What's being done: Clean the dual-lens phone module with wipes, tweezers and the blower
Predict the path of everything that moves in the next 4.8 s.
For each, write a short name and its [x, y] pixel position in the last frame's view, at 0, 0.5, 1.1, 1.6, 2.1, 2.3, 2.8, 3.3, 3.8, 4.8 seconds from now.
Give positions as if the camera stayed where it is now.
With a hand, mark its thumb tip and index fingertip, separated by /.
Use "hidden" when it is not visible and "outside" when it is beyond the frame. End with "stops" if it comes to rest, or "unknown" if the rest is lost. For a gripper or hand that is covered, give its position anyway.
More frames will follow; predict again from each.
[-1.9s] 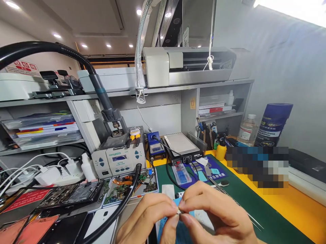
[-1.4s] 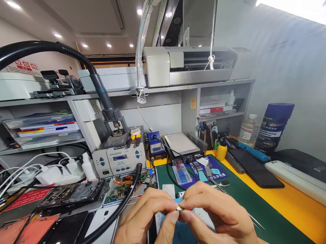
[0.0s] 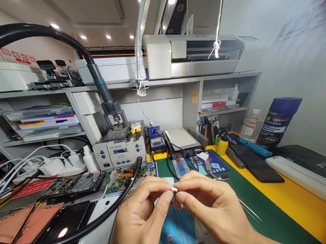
small dual-lens phone camera module: [174, 191] [176, 193] [176, 198] [176, 198] [171, 192] [170, 193] [171, 187] [170, 187] [170, 187] [171, 191]
left hand: [172, 193]/[175, 195] [168, 196]/[176, 197] [169, 201]/[177, 202] unknown
right hand: [178, 193]/[171, 193] [179, 197]/[173, 195] [182, 199]/[174, 201] [181, 200]/[173, 203] [173, 191]/[168, 194] [170, 192]/[167, 202] [172, 186]/[168, 189] [175, 190]/[171, 189] [173, 189]/[169, 187] [176, 194]/[171, 196]

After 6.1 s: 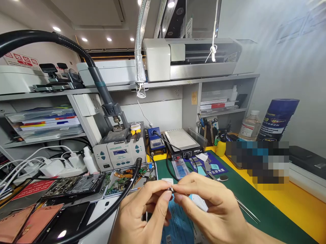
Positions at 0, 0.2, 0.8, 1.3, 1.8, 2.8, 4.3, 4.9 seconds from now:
small dual-lens phone camera module: [172, 190] [172, 190] [172, 191] [172, 189] [173, 194] [169, 196] [169, 202] [178, 214]
left hand: [171, 194]/[175, 190] [169, 194]/[174, 191] [164, 195]/[173, 194] [165, 193]/[173, 196] [165, 197]/[174, 198] [170, 189]/[171, 191] [171, 191]/[166, 208] [187, 209]/[175, 226]
right hand: [181, 195]/[168, 193] [179, 194]/[169, 194] [179, 195]/[172, 196] [176, 192]/[169, 193] [182, 198]/[172, 198] [171, 192]/[173, 203] [170, 200]/[173, 203] [173, 207]/[170, 198]

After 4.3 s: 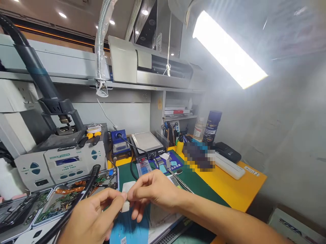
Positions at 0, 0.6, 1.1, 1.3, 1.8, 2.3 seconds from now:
small dual-lens phone camera module: [126, 203] [134, 212] [132, 207] [127, 206] [122, 200] [119, 190]
left hand: [129, 191]/[124, 211] [141, 203]/[130, 223] [136, 200]/[140, 195] [134, 199]/[138, 193] [123, 192]/[114, 210] [105, 180]/[111, 184]
right hand: [125, 200]/[130, 202] [129, 206]/[128, 199] [131, 226]/[129, 205] [130, 229]/[127, 210] [123, 214]/[129, 208] [124, 200]/[125, 205]

